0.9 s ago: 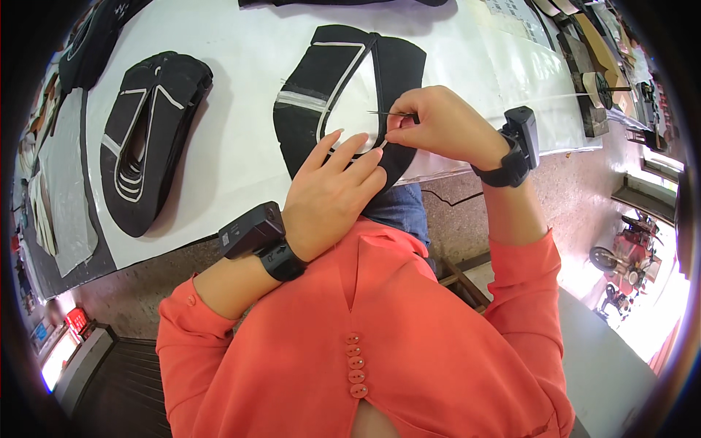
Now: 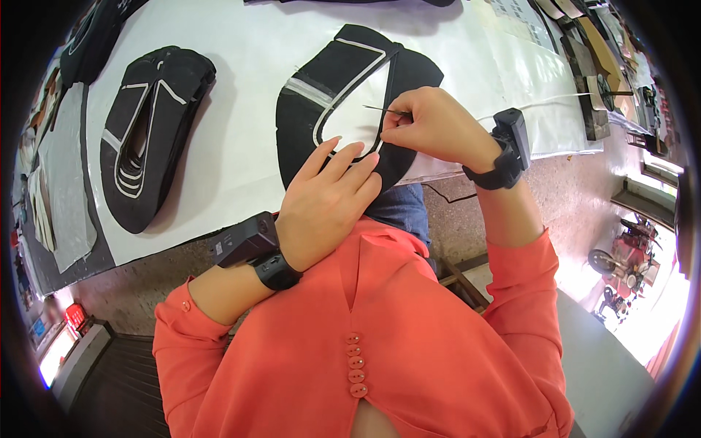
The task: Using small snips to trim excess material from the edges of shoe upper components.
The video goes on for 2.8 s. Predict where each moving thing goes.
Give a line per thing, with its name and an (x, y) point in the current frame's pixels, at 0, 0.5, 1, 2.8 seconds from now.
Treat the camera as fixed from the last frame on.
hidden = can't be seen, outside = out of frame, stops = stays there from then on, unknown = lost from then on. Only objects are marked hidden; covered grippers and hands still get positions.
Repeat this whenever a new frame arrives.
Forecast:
black shoe upper with white trim: (353, 105) (355, 104) (346, 116) (331, 132)

